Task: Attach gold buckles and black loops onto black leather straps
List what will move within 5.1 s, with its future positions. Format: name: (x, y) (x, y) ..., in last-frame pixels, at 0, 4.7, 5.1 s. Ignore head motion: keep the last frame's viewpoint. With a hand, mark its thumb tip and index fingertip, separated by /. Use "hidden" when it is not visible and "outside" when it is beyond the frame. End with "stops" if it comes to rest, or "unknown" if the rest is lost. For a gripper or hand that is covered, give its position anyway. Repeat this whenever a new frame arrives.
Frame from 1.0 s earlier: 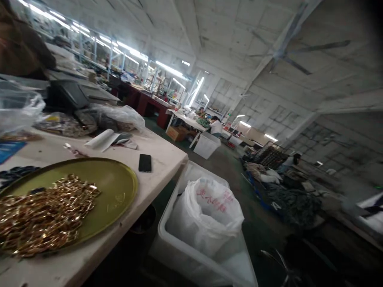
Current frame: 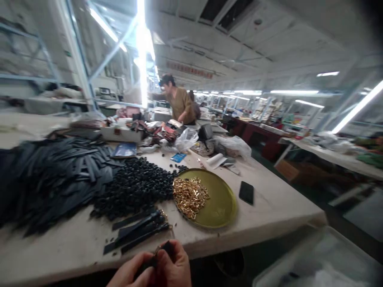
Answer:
black leather strap: (153, 260) (223, 130) (231, 132)
white paper roll: (215, 160) (240, 154) (251, 161)
left hand: (156, 264)/(157, 267) (225, 135)/(221, 134) (229, 134)/(227, 132)

